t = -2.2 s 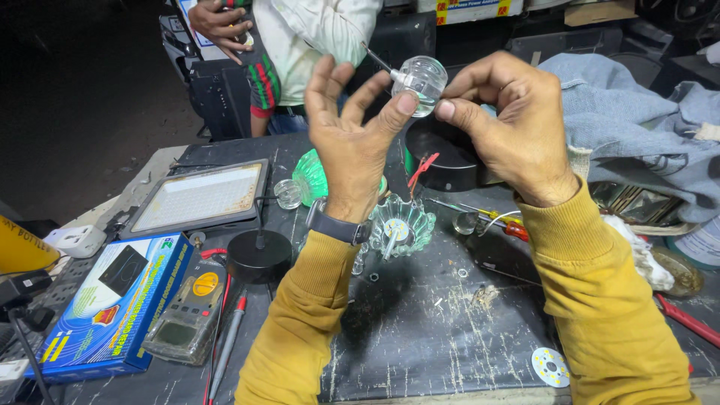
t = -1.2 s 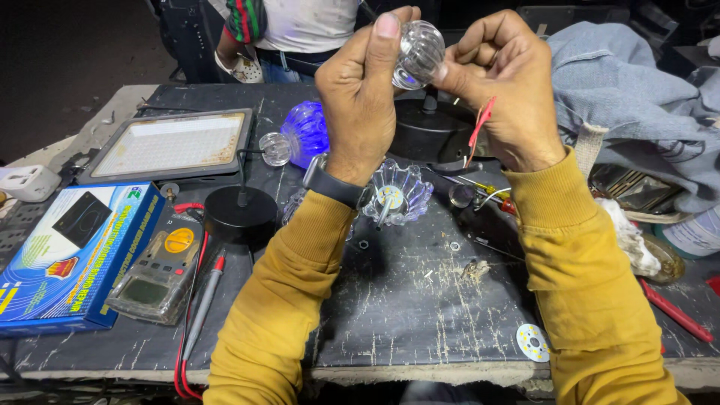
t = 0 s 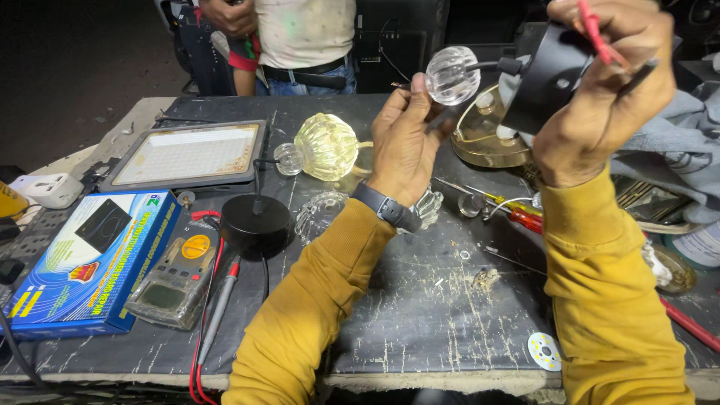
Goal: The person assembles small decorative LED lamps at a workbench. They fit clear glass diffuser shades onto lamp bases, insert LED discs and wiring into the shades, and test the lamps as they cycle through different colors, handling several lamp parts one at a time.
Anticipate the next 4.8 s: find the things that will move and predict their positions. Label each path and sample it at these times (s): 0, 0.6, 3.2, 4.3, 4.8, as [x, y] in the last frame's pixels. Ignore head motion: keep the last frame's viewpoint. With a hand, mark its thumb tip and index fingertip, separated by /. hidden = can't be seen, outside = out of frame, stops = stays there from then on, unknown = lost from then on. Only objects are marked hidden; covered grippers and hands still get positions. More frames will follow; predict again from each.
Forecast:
clear ribbed glass ball: [452, 75] [503, 110] hidden hidden hidden
black round lamp base with wires: [548, 79] [606, 67] hidden hidden hidden
white LED disc: [546, 351] [546, 351] [546, 351] [545, 323] [533, 304]
left hand: [419, 82]/[431, 90] [490, 130]/[499, 142] unknown
right hand: [612, 73]/[587, 36] [696, 25]/[693, 27] unknown

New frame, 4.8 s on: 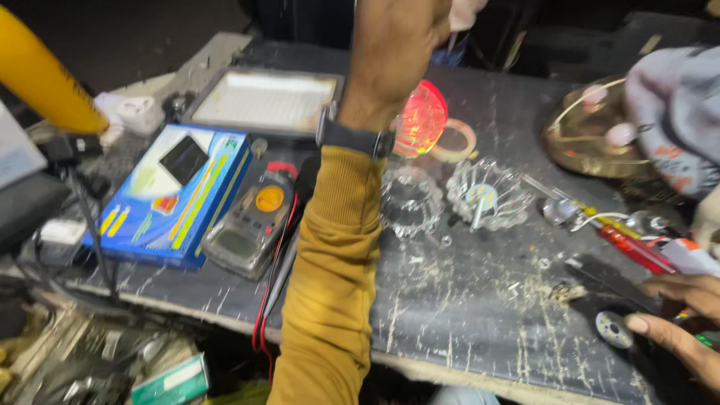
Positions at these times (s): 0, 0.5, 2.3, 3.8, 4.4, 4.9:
clear flower-shaped glass shade: [488, 196] [488, 196] [488, 196] [488, 196] [488, 196] [523, 153]
LED module on threaded metal stem: [481, 201] [481, 201] [481, 201] hidden [603, 195] [603, 195]
left hand: outside [562, 32]/[585, 31] [634, 121]/[607, 134] unknown
right hand: [627, 320]/[636, 280] [685, 72]/[687, 3] unknown

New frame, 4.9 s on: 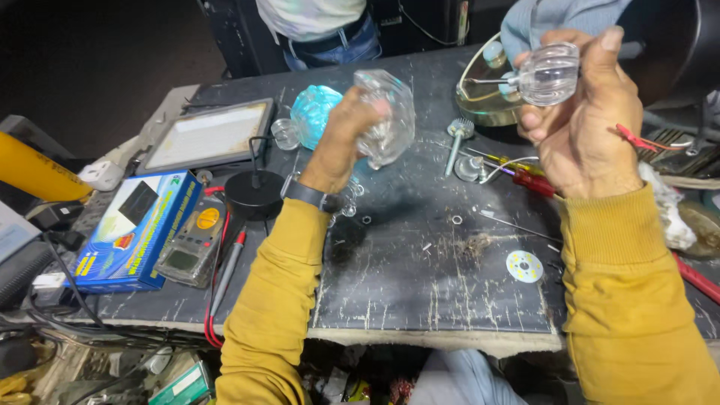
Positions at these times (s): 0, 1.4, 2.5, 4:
clear ribbed glass ball: [549, 74] [449, 113] [430, 122] hidden
black round lamp base with wires: [669, 47] [579, 59] [530, 86] [386, 180]
clear flower-shaped glass shade: [385, 117] [412, 126] [391, 144] [407, 210]
left hand: [381, 114]/[392, 87] [367, 115]/[409, 108] [408, 136]/[414, 133] [400, 243]/[405, 245]
right hand: [621, 35]/[548, 54] [492, 76]/[443, 90] [464, 92]/[422, 89] [432, 234]/[443, 207]

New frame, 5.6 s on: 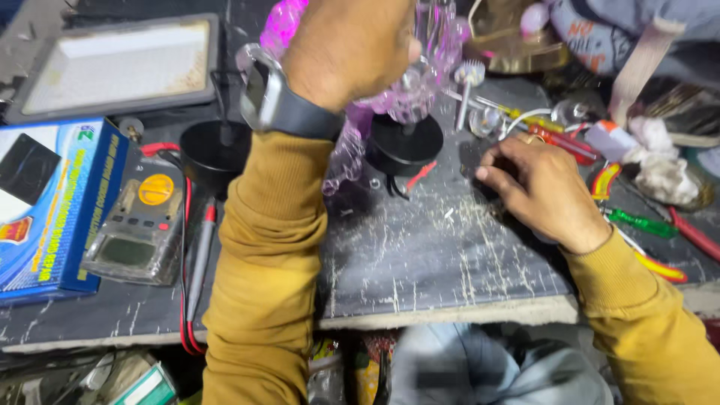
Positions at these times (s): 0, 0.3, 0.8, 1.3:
clear flower-shaped glass shade: hidden [449, 71] [449, 95] [454, 65]
right hand: [482, 171]/[490, 163] [522, 58]/[524, 30] [431, 144]/[455, 102] [457, 139]/[480, 96]

